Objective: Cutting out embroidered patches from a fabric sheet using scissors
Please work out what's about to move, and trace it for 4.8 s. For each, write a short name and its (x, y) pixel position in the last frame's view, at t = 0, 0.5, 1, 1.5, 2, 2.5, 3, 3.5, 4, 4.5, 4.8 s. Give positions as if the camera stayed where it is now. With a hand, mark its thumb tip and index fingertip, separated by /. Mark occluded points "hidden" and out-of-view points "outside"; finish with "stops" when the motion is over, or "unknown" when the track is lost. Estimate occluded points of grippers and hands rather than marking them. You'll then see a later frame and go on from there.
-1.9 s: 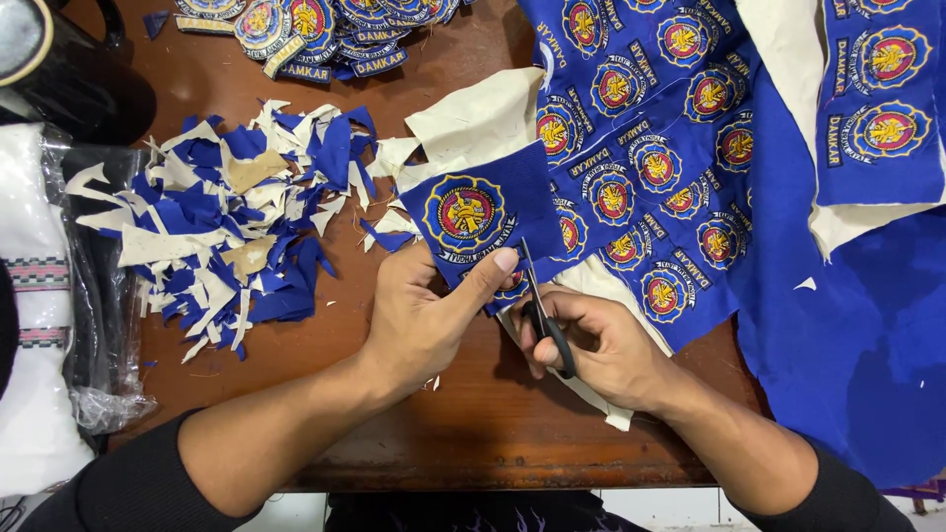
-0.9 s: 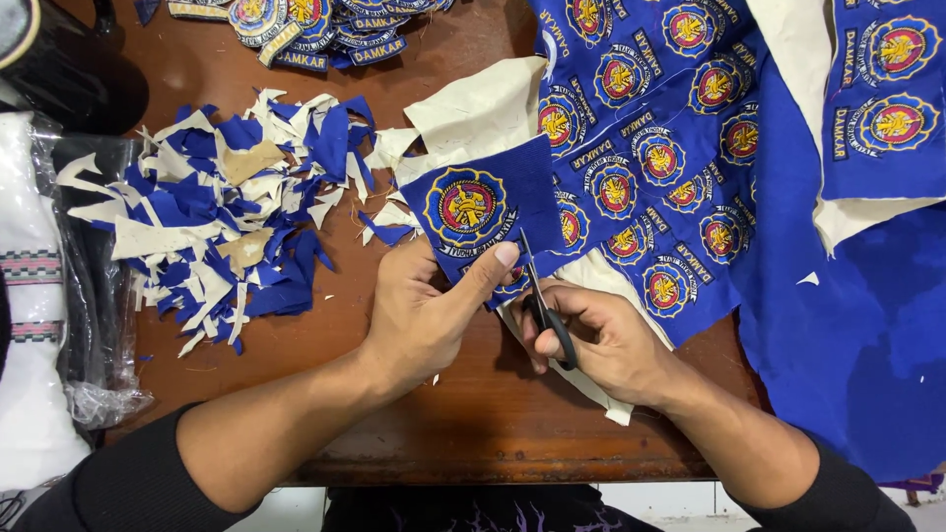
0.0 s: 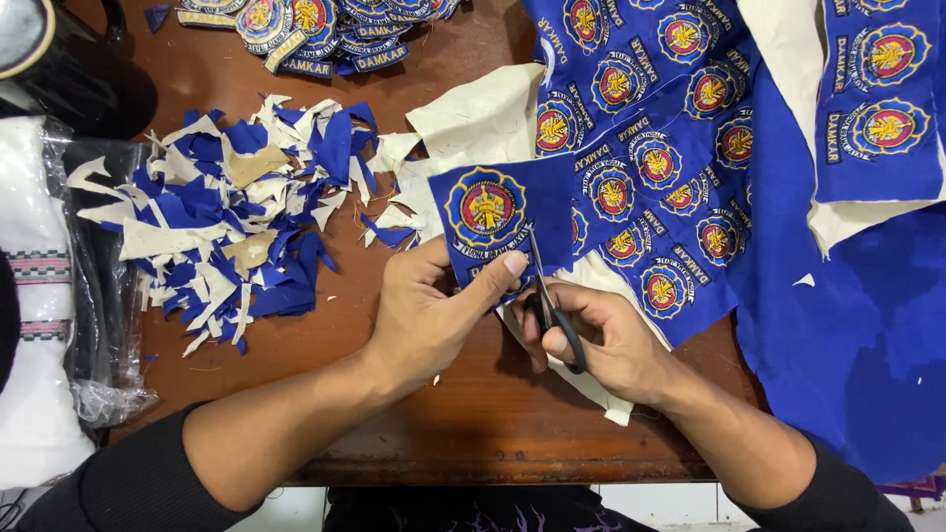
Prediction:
black-handled scissors: (545, 304) (543, 302) (544, 302) (541, 305) (539, 313) (540, 308) (542, 359) (548, 323) (543, 309) stops
blue fabric square with one embroidered patch: (495, 210) (492, 211) (520, 189) (530, 192) (539, 199) (546, 200) (510, 172) (547, 211) (543, 203) (546, 200) (551, 198)
left hand: (516, 256)/(509, 277) (519, 255)/(511, 276) (509, 239)/(501, 250) (532, 249)/(521, 233) (506, 245)/(497, 237) (509, 235)/(510, 208) (473, 202)/(481, 185) (484, 231)/(488, 230) (492, 229)/(501, 231) (512, 240)/(509, 239) (515, 241)/(515, 230)
right hand: (540, 338)/(525, 346) (542, 335)/(526, 339) (536, 334)/(524, 341) (529, 332)/(525, 340) (524, 340)/(527, 342) (525, 338)/(522, 345) (539, 404)/(523, 382) (546, 357)/(532, 359) (537, 339)/(531, 349) (532, 336)/(532, 338) (532, 331)/(529, 337)

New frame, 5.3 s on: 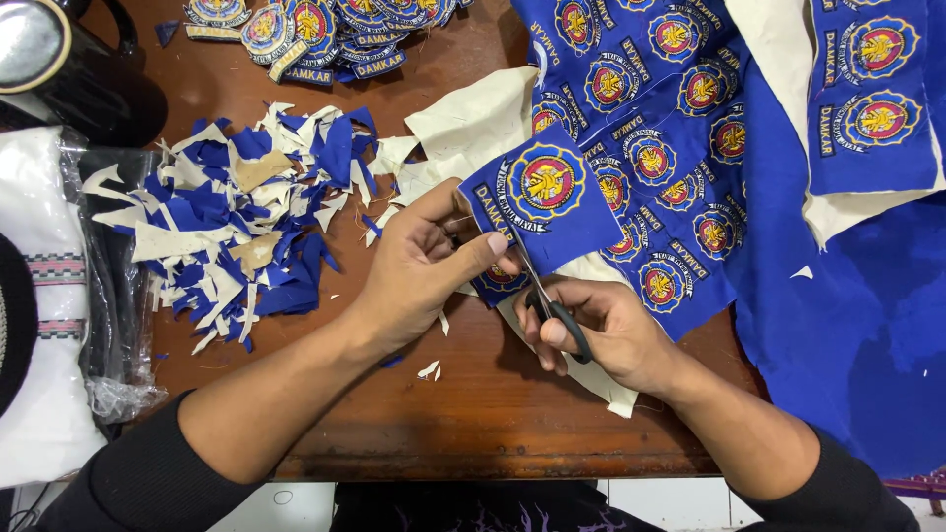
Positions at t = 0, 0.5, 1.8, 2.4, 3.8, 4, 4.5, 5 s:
blue fabric square with one embroidered patch: (544, 192) (509, 185) (534, 189) (541, 190) (547, 194) stops
left hand: (504, 240)/(506, 218) (513, 249)/(510, 215) (492, 222)/(495, 214) (495, 219)/(498, 208) (501, 231)/(508, 236) stops

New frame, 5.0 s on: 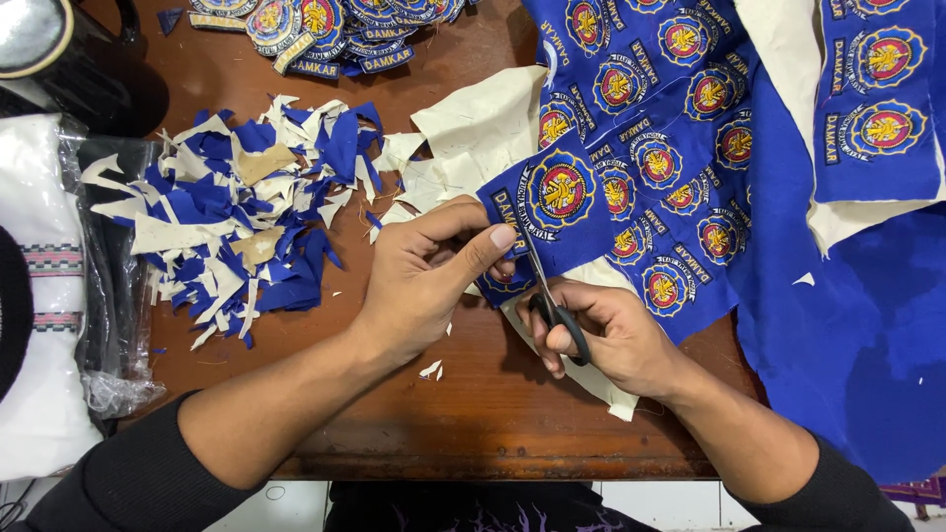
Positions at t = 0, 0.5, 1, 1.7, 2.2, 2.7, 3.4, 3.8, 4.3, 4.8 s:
blue fabric square with one embroidered patch: (559, 199) (566, 206) (565, 215) stops
left hand: (508, 232)/(517, 241) (515, 238)/(524, 242) (517, 246)/(525, 250) (522, 259)/(530, 259) (522, 258)/(528, 255) (523, 256)/(531, 253) (523, 257)/(529, 263) stops
right hand: (544, 335)/(538, 345) (554, 337)/(538, 344) (552, 343)/(535, 344) (565, 345)/(538, 345) (559, 343)/(534, 340) (556, 340)/(535, 340) (562, 350)/(548, 341) (559, 346)/(535, 341) stops

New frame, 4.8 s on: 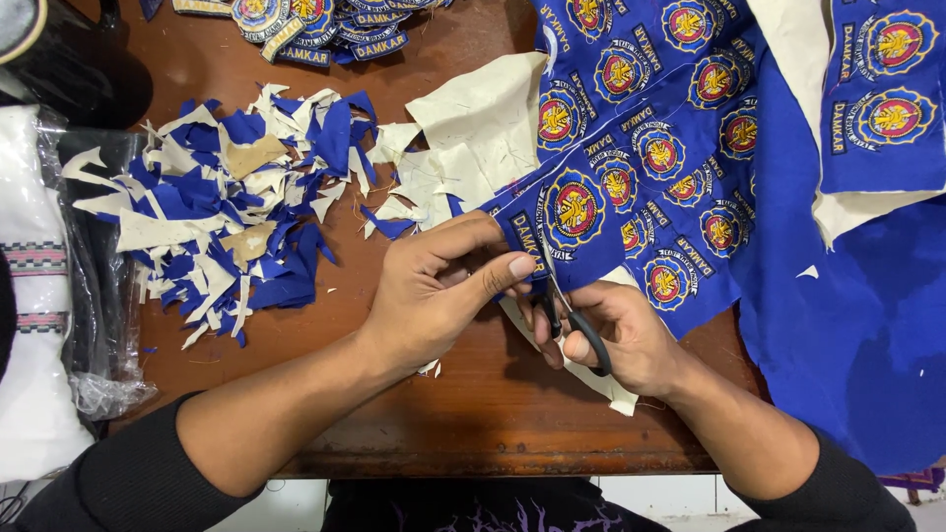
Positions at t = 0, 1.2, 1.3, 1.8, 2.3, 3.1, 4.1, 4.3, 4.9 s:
blue fabric square with one embroidered patch: (571, 213) (557, 203) (556, 205) (535, 211) (542, 236) (538, 235) (518, 232) (512, 239) (509, 242)
left hand: (524, 257)/(529, 257) (508, 234)/(498, 219) (515, 239)/(499, 222) (527, 253)/(525, 255) (530, 279)/(514, 283) (522, 270)/(516, 274) (531, 271)/(526, 304) (529, 282)/(528, 319) (533, 283)/(527, 330)
right hand: (553, 342)/(549, 341) (546, 332)/(544, 323) (545, 335)/(548, 330) (568, 342)/(541, 341) (571, 361)/(531, 341) (558, 349)/(527, 328) (544, 336)/(547, 334) (541, 344)/(542, 338) (554, 355)/(532, 341)

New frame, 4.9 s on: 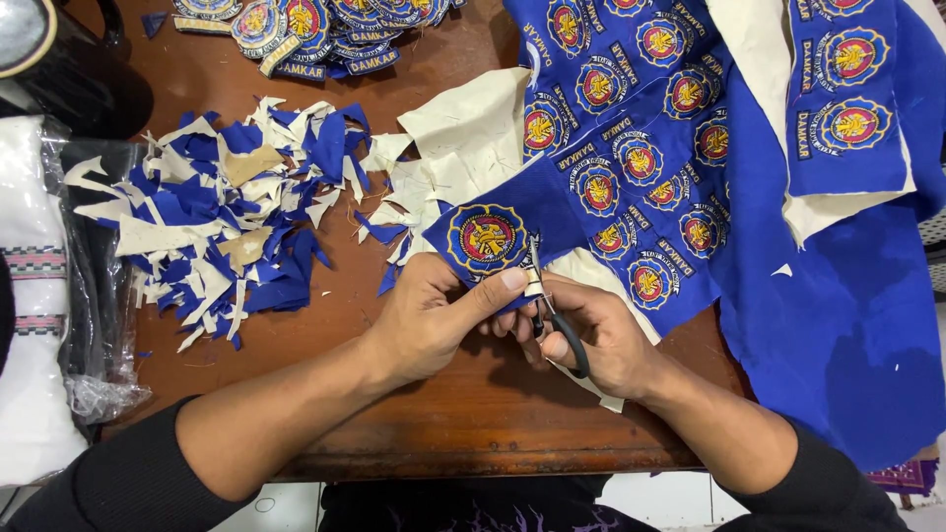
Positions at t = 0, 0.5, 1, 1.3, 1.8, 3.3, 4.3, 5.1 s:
blue fabric square with one embroidered patch: (500, 235) (497, 243) (489, 254) (494, 245) (493, 248) (491, 253) (490, 259) (489, 267)
left hand: (523, 272)/(519, 318) (507, 263)/(506, 248) (495, 265)/(500, 268) (518, 275)/(513, 259) (522, 271)/(518, 275) (518, 274)/(504, 278) (501, 264)/(500, 267) (514, 278)/(519, 278)
right hand: (544, 341)/(523, 333) (550, 342)/(528, 337) (536, 348)/(535, 331) (517, 333)/(540, 313) (551, 338)/(534, 342) (542, 341)/(529, 343) (548, 342)/(532, 344) (544, 344)/(537, 345)

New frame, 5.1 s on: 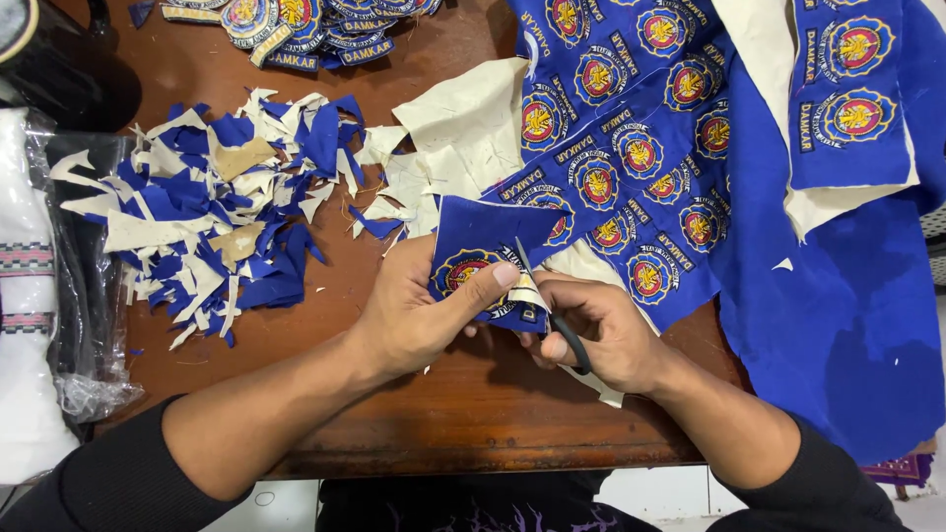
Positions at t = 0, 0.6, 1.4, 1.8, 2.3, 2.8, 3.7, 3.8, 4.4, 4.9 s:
left hand: (511, 275)/(515, 275) (504, 272)/(503, 278) (504, 278)/(505, 281) (506, 282)/(510, 282) (503, 281)/(504, 284) (505, 286)/(501, 293) (507, 292)/(500, 298) (503, 289)/(499, 295) (491, 260)/(502, 251) (496, 266)/(506, 260)

